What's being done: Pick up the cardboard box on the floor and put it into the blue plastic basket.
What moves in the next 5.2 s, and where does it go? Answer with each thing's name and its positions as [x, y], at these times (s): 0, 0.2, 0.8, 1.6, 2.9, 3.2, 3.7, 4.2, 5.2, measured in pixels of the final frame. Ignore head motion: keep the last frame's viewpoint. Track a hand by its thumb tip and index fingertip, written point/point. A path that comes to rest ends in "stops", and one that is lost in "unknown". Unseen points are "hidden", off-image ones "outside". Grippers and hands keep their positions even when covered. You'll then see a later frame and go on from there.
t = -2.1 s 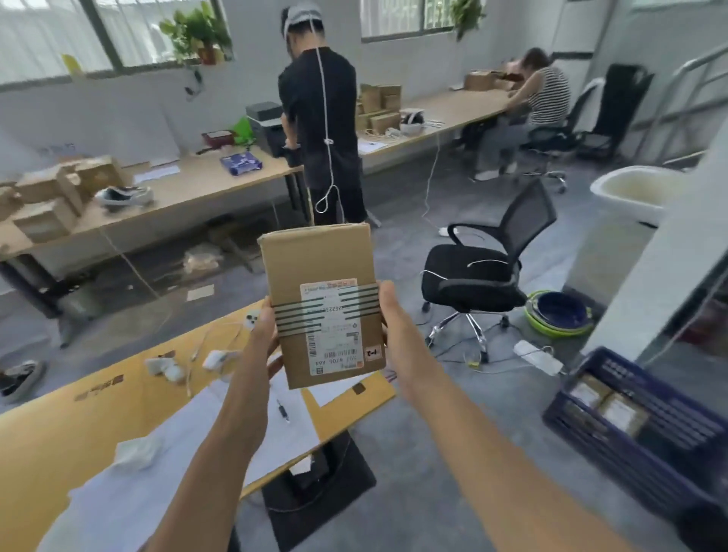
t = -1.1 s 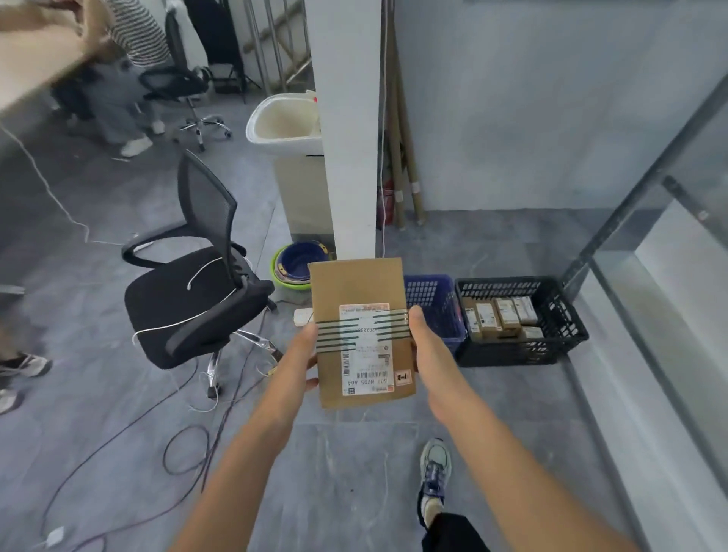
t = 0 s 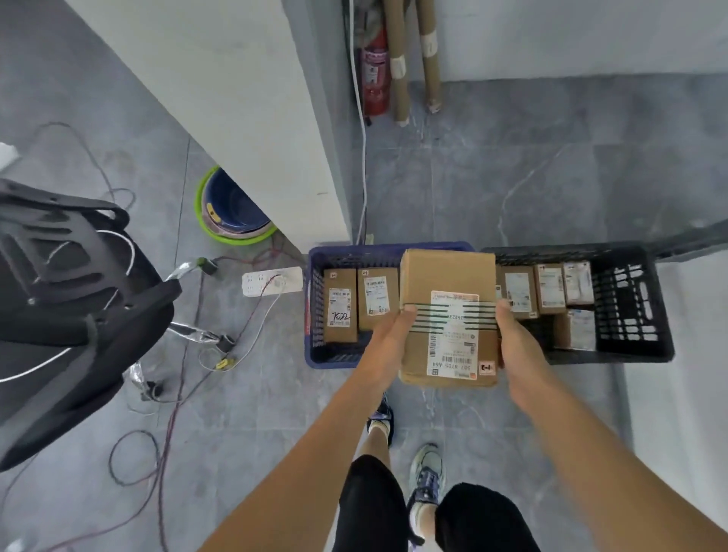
cardboard box with green-striped tape: [448, 318] [445, 304] [432, 303] [422, 299] [604, 509] [604, 509] hidden hidden hidden
left hand: [420, 308]/[425, 316] [419, 286]/[413, 297] [418, 285]/[408, 296] [410, 292]/[401, 293] unknown
right hand: [499, 305]/[476, 315] [483, 289]/[464, 298] [451, 286]/[441, 294] [438, 277]/[437, 288] unknown

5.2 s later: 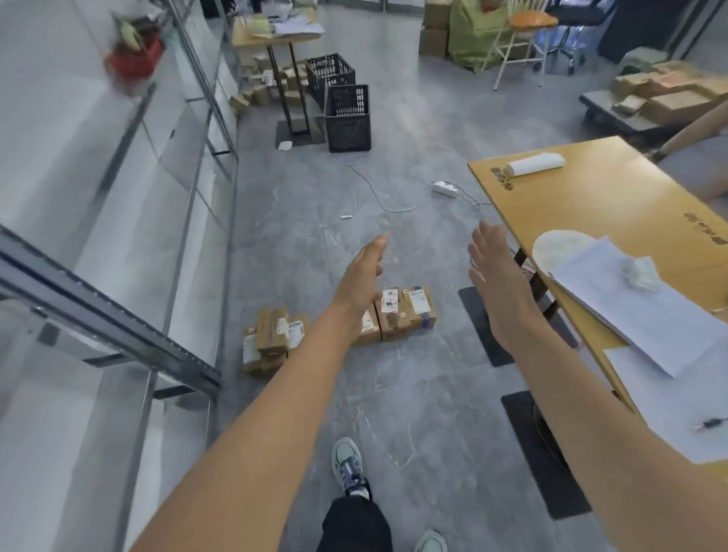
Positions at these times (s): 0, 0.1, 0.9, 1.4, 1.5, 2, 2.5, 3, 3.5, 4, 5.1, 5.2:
cardboard box with large white label: [366, 324] [366, 324] [366, 324] [366, 324] [366, 324] [366, 324] [363, 324] [355, 315] [362, 227] [410, 103] outside outside
left hand: [384, 236]/[388, 241] [365, 233]/[368, 239] [320, 237]/[324, 250] [338, 254]/[337, 268] [340, 260]/[341, 272] [344, 294]/[345, 302] [346, 300]/[351, 307] [339, 292]/[349, 295] [341, 201]/[352, 205] [378, 60]/[394, 69] outside outside
right hand: [493, 226]/[479, 221] [459, 219]/[452, 217] [364, 216]/[363, 237] [374, 248]/[372, 263] [373, 254]/[371, 269] [370, 287]/[369, 300] [372, 298]/[364, 304] [368, 290]/[357, 297] [381, 200]/[367, 206] [440, 73]/[422, 81] outside outside

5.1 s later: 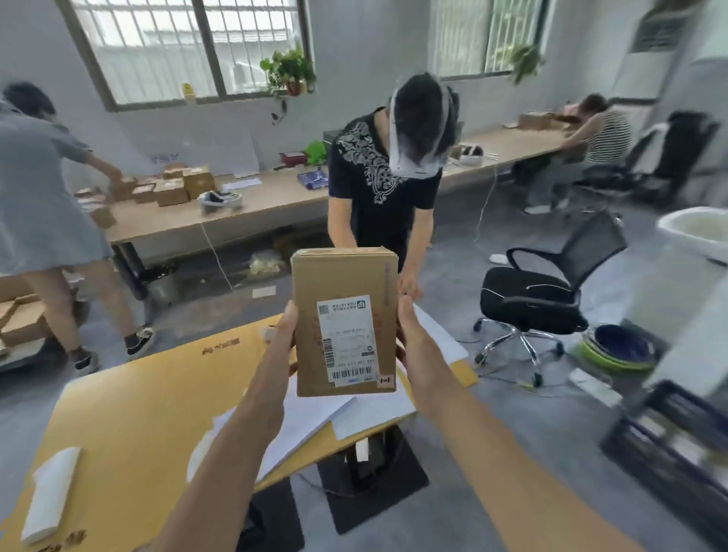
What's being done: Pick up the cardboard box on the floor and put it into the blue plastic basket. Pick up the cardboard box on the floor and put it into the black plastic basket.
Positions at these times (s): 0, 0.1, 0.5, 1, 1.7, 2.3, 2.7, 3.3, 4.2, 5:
cardboard box with large white label: [345, 323] [408, 312] [615, 314] [724, 320] outside outside [712, 411] [674, 419] [688, 401] outside
left hand: [292, 301]/[325, 306] [360, 289]/[384, 300] [568, 280]/[585, 295] [688, 284]/[712, 302] outside outside [715, 381]/[692, 391] [682, 415]/[665, 403] [701, 382]/[694, 388] outside/[727, 232]
right hand: [402, 298]/[371, 293] [461, 295]/[423, 297] [667, 315]/[623, 311] outside outside outside outside [708, 413]/[689, 423] outside outside

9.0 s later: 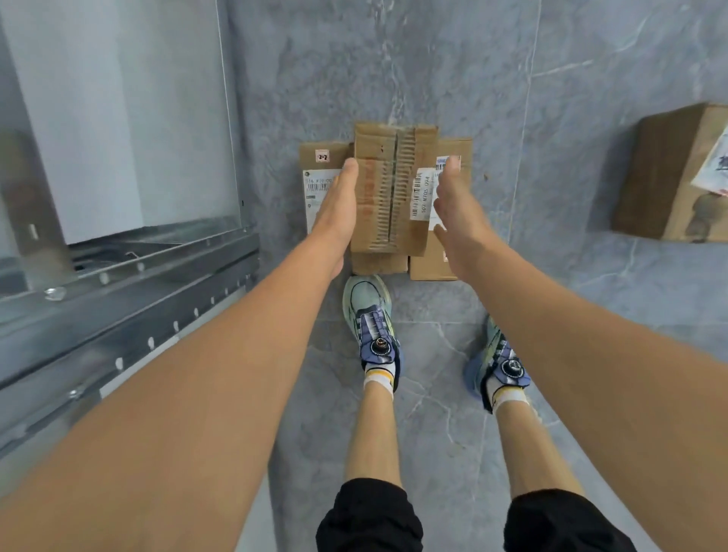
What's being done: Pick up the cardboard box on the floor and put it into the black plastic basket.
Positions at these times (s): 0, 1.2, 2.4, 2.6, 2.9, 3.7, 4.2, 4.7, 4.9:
cardboard box with clear-taped zipper seam: [394, 189] hidden hidden hidden hidden hidden outside outside outside

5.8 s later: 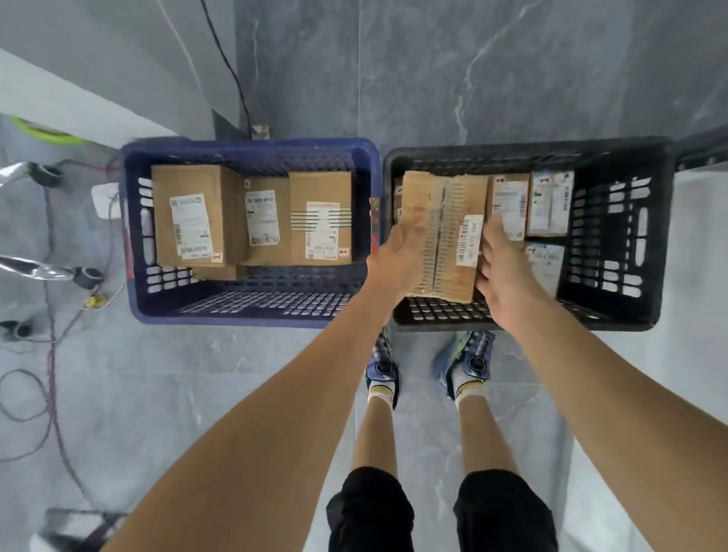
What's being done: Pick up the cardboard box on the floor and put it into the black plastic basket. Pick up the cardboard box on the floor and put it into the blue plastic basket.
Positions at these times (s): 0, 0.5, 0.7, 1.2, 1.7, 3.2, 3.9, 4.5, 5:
cardboard box with clear-taped zipper seam: [442, 237] [432, 207] [428, 207] [427, 210] [433, 209] hidden hidden hidden hidden
left hand: [433, 222]/[423, 233] [445, 224]/[414, 192] [451, 234]/[425, 209] [438, 222]/[421, 210] [447, 199]/[435, 200] unknown
right hand: [490, 220]/[464, 230] [467, 187]/[449, 197] [461, 194]/[436, 203] [458, 188]/[435, 201] [483, 177]/[462, 189] unknown

